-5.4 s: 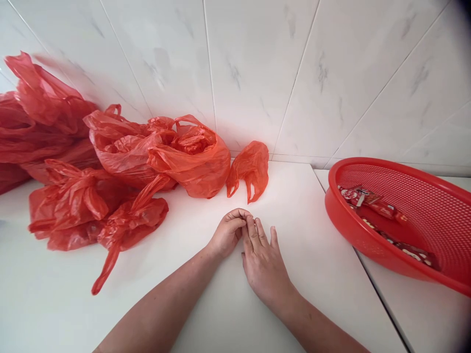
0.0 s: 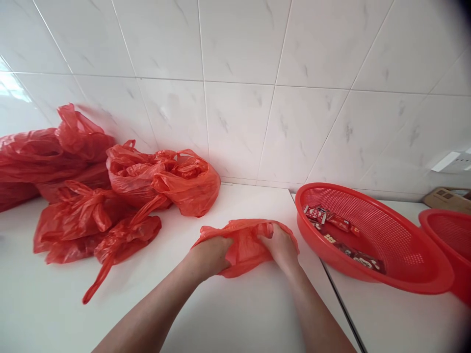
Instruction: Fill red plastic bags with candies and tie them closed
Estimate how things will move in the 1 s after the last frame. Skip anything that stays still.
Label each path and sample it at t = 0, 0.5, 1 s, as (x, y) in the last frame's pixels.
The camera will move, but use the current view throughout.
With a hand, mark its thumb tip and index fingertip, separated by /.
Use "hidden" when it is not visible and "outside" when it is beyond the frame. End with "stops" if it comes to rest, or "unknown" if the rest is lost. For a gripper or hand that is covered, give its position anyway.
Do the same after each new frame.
small empty red plastic bag: (245, 245) (245, 251) (246, 260)
left hand: (230, 263)/(224, 258) (234, 255)/(245, 235) unknown
right hand: (261, 234)/(265, 228) (260, 254)/(256, 242) (254, 255)/(254, 234)

